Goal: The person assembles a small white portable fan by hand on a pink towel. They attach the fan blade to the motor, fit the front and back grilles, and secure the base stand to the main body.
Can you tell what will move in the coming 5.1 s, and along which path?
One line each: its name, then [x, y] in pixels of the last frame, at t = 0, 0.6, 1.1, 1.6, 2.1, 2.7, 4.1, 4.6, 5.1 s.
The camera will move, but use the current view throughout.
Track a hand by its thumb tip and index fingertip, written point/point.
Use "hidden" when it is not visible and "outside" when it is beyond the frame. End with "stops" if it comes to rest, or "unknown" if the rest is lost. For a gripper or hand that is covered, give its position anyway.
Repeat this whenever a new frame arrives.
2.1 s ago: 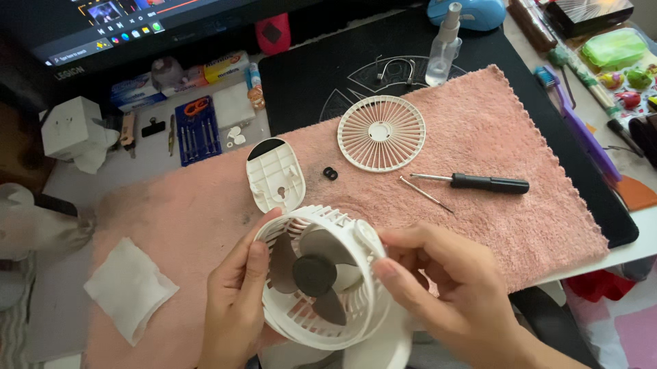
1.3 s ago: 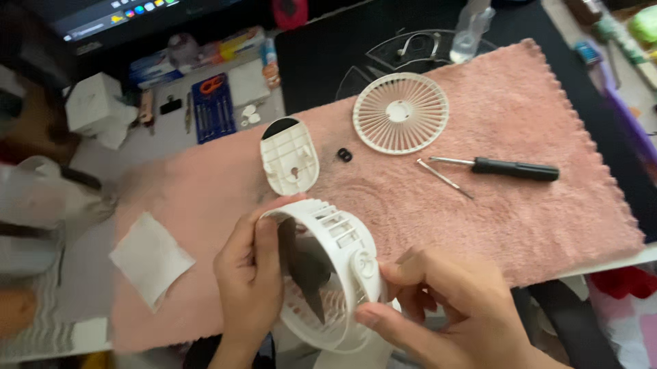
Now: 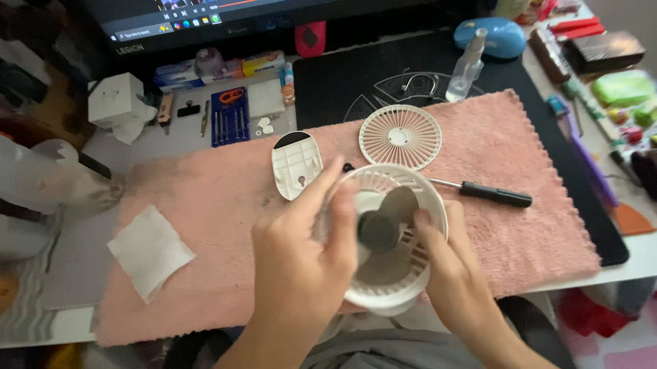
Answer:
small white portable fan: [384, 238] [376, 234] [384, 234] [384, 234] [370, 237] [364, 243] [369, 246] [372, 254] [373, 256]
left hand: [350, 201]/[343, 165] [393, 299]/[364, 248] [380, 281]/[359, 240] [382, 282]/[365, 244] [377, 299]/[354, 252] [366, 294]/[349, 260] [360, 301]/[344, 263] [369, 319]/[354, 281] [384, 331]/[368, 198]
right hand: [422, 221]/[409, 211] [392, 250]/[370, 223] [399, 241]/[375, 227] [400, 237]/[374, 219] [381, 247]/[356, 219] [380, 246]/[359, 223] [379, 258]/[360, 227] [385, 255]/[366, 235] [381, 260]/[353, 242]

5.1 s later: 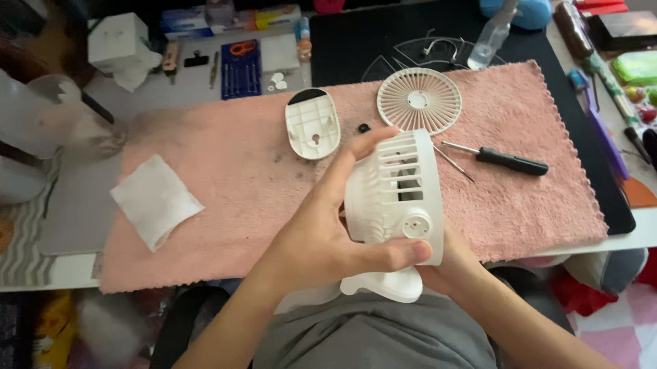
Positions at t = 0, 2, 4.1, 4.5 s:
small white portable fan: [395, 205] [312, 231] hidden [210, 200]
left hand: [420, 259]/[401, 138] [305, 153]/[278, 165] unknown
right hand: [398, 215]/[367, 200] [374, 196]/[348, 191] [298, 68]/[285, 74] [269, 75]/[270, 81]

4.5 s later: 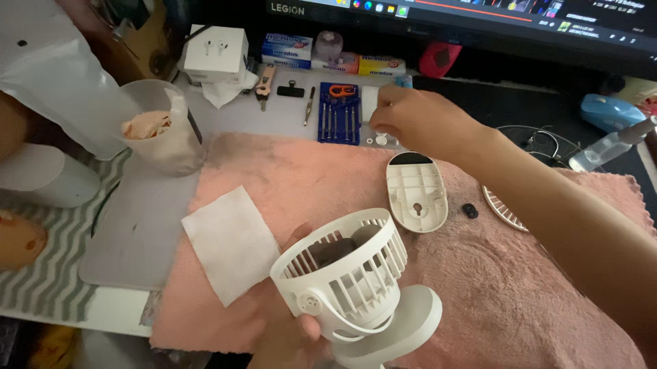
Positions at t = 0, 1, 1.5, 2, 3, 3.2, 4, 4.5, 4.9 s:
small white portable fan: [347, 281] [358, 275] [362, 275] [362, 287] [356, 284] [355, 285] [358, 283] [361, 285] [357, 281]
tiny white washer: [370, 140] hidden hidden [394, 318] hidden hidden hidden [393, 310] [378, 284]
left hand: [323, 326]/[314, 241] [349, 302]/[317, 239] [358, 307]/[315, 246] [364, 332]/[315, 259] [370, 323]/[309, 269] [374, 329]/[315, 265] [374, 330]/[318, 277] [381, 334]/[317, 279] [372, 325]/[314, 274]
right hand: [384, 131]/[378, 136] [461, 245]/[456, 224] [403, 349]/[413, 344] [388, 343]/[412, 339] [395, 352]/[385, 319] [402, 344]/[391, 319] [400, 359]/[389, 326] [401, 332]/[406, 317] [406, 325]/[417, 305]

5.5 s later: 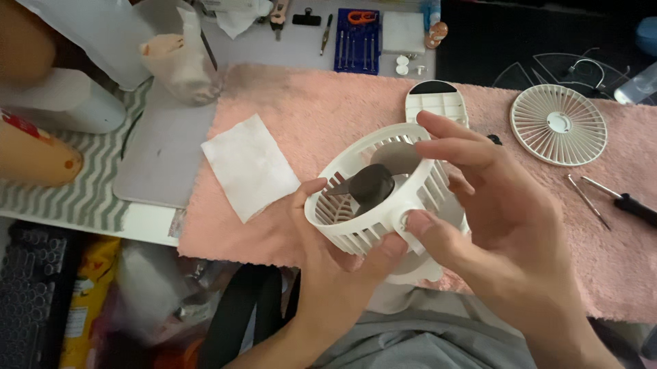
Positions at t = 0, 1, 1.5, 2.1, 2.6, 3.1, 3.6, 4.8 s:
small white portable fan: [380, 195] [389, 199] [393, 202] [384, 217] [370, 204] [373, 201] [370, 199] [360, 204]
tiny white washer: hidden [410, 224] [414, 235] [398, 257] [376, 224] [384, 219] [379, 208] hidden
small round white cap: [401, 70] [401, 70] [401, 70] [401, 70] hidden hidden hidden [370, 241]
left hand: [395, 244]/[331, 188] [397, 245]/[339, 178] [408, 267]/[339, 184] [402, 272]/[333, 183] [378, 241]/[321, 179] [350, 225]/[322, 176] [346, 214]/[323, 177] [381, 246]/[323, 184]
right hand: [417, 222]/[422, 159] [428, 232]/[415, 179] [434, 248]/[424, 197] [480, 119]/[467, 113] [428, 75]/[396, 77] [422, 70]/[406, 76] [421, 66]/[430, 61] [382, 263]/[375, 224]

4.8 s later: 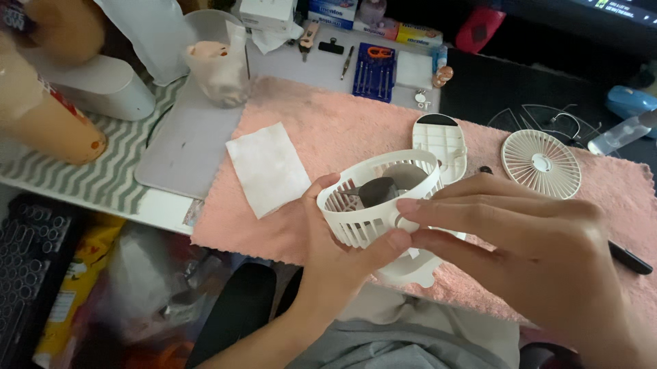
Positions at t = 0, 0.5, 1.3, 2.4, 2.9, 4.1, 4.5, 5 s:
small white portable fan: [380, 205] [385, 207] [412, 221] [415, 205] [444, 217] [374, 193] [386, 187] [399, 171]
small round white cap: [407, 221] [415, 232] [433, 270] [436, 229] [477, 257] hidden hidden hidden
tiny white washer: [421, 106] [421, 106] [421, 106] [421, 106] [421, 106] [421, 106] [430, 96] [443, 82]
left hand: [398, 240]/[345, 187] [407, 251]/[346, 187] [436, 284]/[366, 195] [433, 244]/[361, 171] [467, 271]/[387, 183] [372, 218]/[393, 231] [380, 215]/[419, 200] [414, 246]/[424, 207]
right hand: [406, 248]/[407, 212] [422, 247]/[431, 219] [446, 277]/[440, 172] [474, 228]/[452, 139] [489, 267]/[474, 164] [481, 154]/[472, 157] [442, 106]/[419, 110] [428, 105]/[430, 110]

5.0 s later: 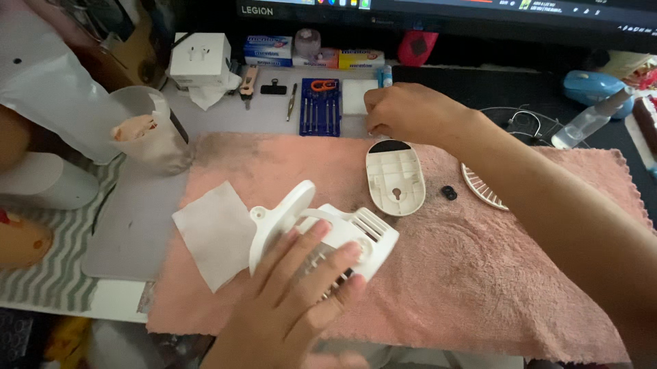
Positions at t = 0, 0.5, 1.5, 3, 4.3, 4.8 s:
small white portable fan: [331, 246] [328, 250] [326, 270] [328, 273] [333, 267] [325, 258]
tiny white washer: [383, 118] [388, 104] [377, 273] [369, 289] hidden hidden
left hand: [357, 333]/[360, 286] [353, 316]/[340, 285] [362, 328]/[357, 319] [367, 332]/[361, 321] [356, 325]/[362, 278] [324, 301]/[325, 275]
right hand: [379, 134]/[383, 139] [392, 110]/[395, 109] [389, 287]/[384, 288] [378, 294]/[375, 297] [370, 304]/[389, 308] [401, 140]/[400, 152]

